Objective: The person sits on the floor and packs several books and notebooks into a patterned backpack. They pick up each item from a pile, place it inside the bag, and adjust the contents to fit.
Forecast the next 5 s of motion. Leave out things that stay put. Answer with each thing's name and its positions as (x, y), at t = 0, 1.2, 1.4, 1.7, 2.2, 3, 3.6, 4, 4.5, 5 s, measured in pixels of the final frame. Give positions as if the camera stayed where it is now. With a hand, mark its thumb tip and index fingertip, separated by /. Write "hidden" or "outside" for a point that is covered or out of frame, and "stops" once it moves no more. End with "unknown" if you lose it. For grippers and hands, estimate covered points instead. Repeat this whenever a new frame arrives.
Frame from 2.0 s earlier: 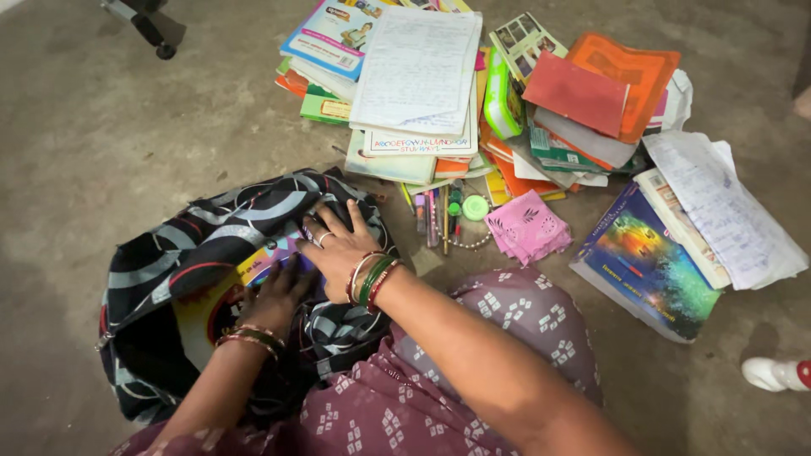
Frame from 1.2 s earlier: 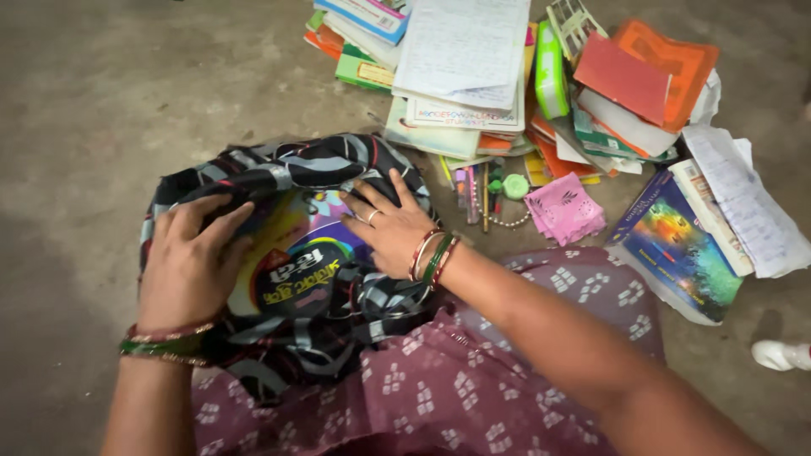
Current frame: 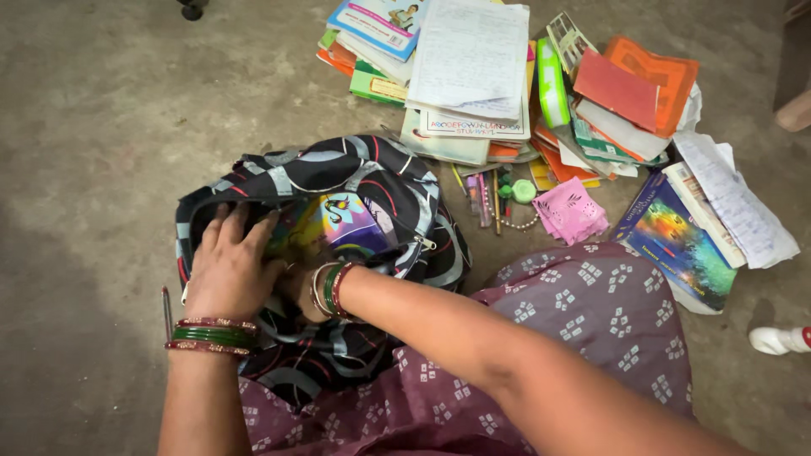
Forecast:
left hand: (283, 268)/(273, 210) (277, 257)/(274, 196) (282, 283)/(278, 228) (284, 293)/(281, 242) (271, 288)/(282, 241) (291, 306)/(290, 287) (255, 307)/(257, 297) (210, 253)/(221, 234) (233, 267)/(246, 229) (277, 264)/(285, 228)
right hand: (306, 308)/(273, 291) (294, 300)/(274, 291) (304, 311)/(288, 290) (332, 299)/(326, 289) (349, 280)/(331, 238) (310, 314)/(291, 277) (322, 312)/(295, 294) (313, 281)/(306, 272) (335, 311)/(322, 295) (405, 226)/(396, 201)

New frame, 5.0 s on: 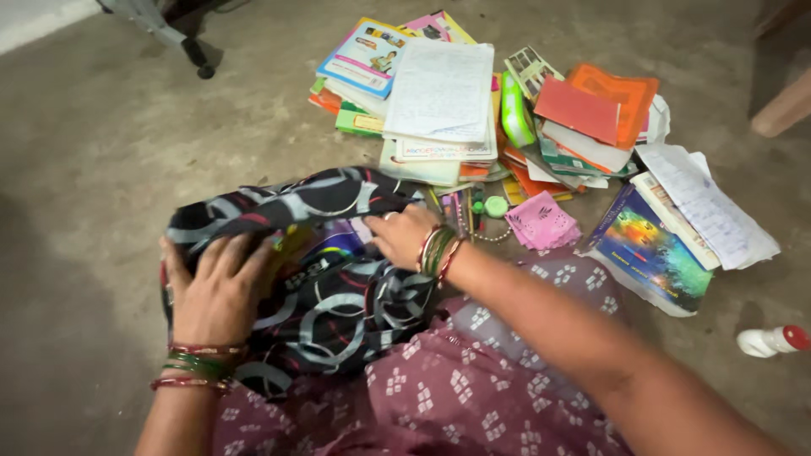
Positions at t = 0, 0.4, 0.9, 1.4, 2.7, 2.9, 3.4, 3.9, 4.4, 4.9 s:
black patterned backpack: (302, 276) (319, 273) (293, 284) (302, 287) (297, 284) (302, 287) (304, 287) (316, 289) stops
colorful purple and yellow Hindi book: (317, 257) (320, 260) (312, 263) (311, 273) (308, 268) (313, 268) (302, 272) (297, 277) (295, 280) (301, 276)
left hand: (257, 278)/(263, 246) (254, 247)/(246, 233) (349, 287)/(335, 248) (354, 310)/(365, 276) (336, 313)/(345, 268) (338, 318)/(328, 284) (269, 288)/(225, 224) (274, 284)/(249, 237) stops
right hand: (375, 244)/(368, 222) (360, 255)/(328, 212) (357, 269)/(332, 214) (357, 262)/(329, 219) (361, 259)/(329, 218) (355, 255)/(326, 220) (353, 269)/(319, 223) (325, 288)/(309, 237) (288, 292)/(295, 250) (356, 315)/(335, 264)

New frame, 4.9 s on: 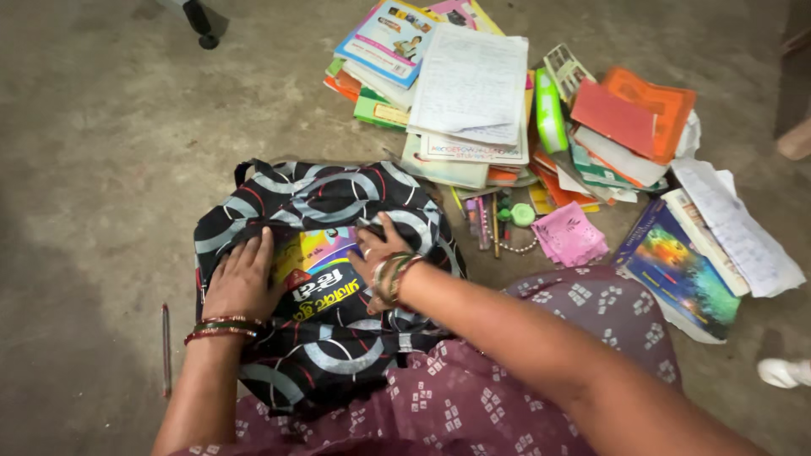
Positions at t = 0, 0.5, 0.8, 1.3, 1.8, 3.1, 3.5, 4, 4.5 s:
black patterned backpack: (329, 281) (332, 283) (326, 285) (318, 286) (326, 267) (339, 276) (334, 270) (337, 267) (335, 279)
colorful purple and yellow Hindi book: (317, 272) (325, 275) (338, 277) (338, 277) (367, 220) hidden (351, 227) (346, 236) (364, 226)
left hand: (286, 281)/(263, 229) (311, 312)/(283, 251) (294, 275)/(286, 238) (264, 318)/(216, 282) (184, 265)/(193, 213) (273, 257)/(255, 253) (218, 218)/(243, 196) (320, 271)/(310, 225) (215, 289)/(220, 284)
right hand: (371, 314)/(350, 259) (388, 299)/(369, 265) (404, 280)/(389, 254) (418, 285)/(397, 263) (449, 190)/(430, 179) (391, 238)/(388, 214) (402, 170)/(383, 145) (385, 241)/(372, 216) (422, 217)/(418, 213)

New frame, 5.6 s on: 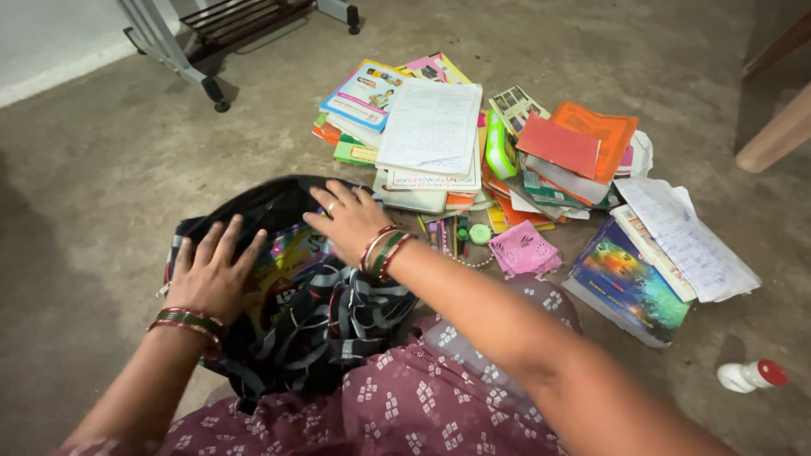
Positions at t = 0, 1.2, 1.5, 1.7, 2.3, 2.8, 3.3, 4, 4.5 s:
black patterned backpack: (291, 281) (302, 282) (305, 302) (302, 300) (301, 297) (304, 297) (303, 294) (335, 286) (378, 235)
colorful purple and yellow Hindi book: (289, 270) (297, 281) (300, 290) (295, 292) (301, 300) stops
left hand: (259, 292)/(263, 230) (274, 286)/(262, 244) (255, 333)/(255, 289) (257, 347)/(254, 296) (286, 348)/(259, 285) (288, 335)/(265, 281) (279, 307)/(273, 280) (336, 246)/(334, 234) (389, 177)/(380, 164)
right hand: (339, 248)/(317, 215) (325, 282)/(302, 249) (349, 299)/(333, 249) (344, 310)/(328, 284) (329, 311)/(344, 322) (349, 298)/(339, 244) (338, 273)/(324, 249) (396, 241)/(391, 216) (415, 204)/(418, 165)

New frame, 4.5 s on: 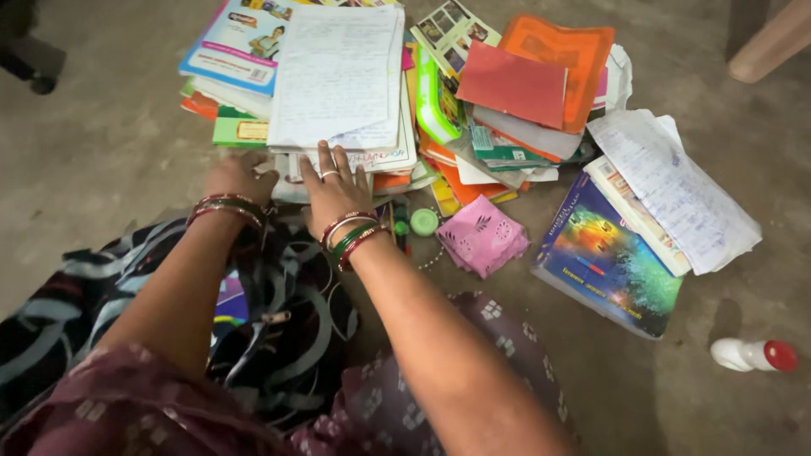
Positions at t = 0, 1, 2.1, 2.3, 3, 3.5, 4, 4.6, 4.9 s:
white coverless handwritten notebook: (336, 77) (343, 83) (338, 83) (328, 88) (182, 241) (204, 307) (224, 297) (233, 301) (216, 299)
left hand: (276, 173)/(262, 155) (297, 151)/(284, 163) (300, 128)/(296, 126) (293, 134)/(285, 125) (138, 322)/(131, 305) (160, 386)/(158, 374) (175, 388)/(151, 377) (174, 390)/(145, 378) (199, 365)/(167, 329)
right hand: (311, 212)/(303, 157) (319, 207)/(321, 151) (334, 186)/(342, 128) (342, 182)/(343, 120) (245, 292)/(200, 272) (224, 404)/(181, 359) (170, 310)/(173, 257) (205, 272)/(221, 232) (236, 326)/(240, 269)

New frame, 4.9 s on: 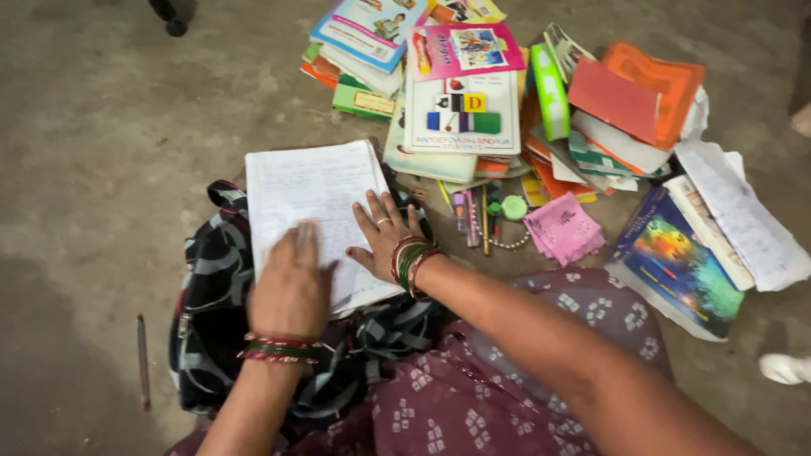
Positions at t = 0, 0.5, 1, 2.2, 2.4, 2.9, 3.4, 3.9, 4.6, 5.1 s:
white coverless handwritten notebook: (326, 228) (329, 227) (321, 221) (329, 217) (330, 217) (332, 221) (329, 226) (325, 229) (298, 173) (321, 175)
left hand: (333, 272)/(310, 235) (380, 258)/(357, 219) (337, 246)/(307, 209) (317, 241)/(280, 213) (328, 243)/(289, 213) (327, 233)/(290, 209) (337, 183)/(306, 163) (273, 192)/(268, 201) (242, 199)/(229, 164) (256, 198)/(263, 169)
right hand: (352, 251)/(359, 204) (355, 268)/(365, 210) (342, 243)/(350, 196) (374, 210)/(385, 183) (383, 210)/(379, 180) (348, 236)/(365, 195) (355, 239)/(374, 194) (348, 238)/(370, 194) (371, 169)/(373, 138) (399, 165)/(370, 146)

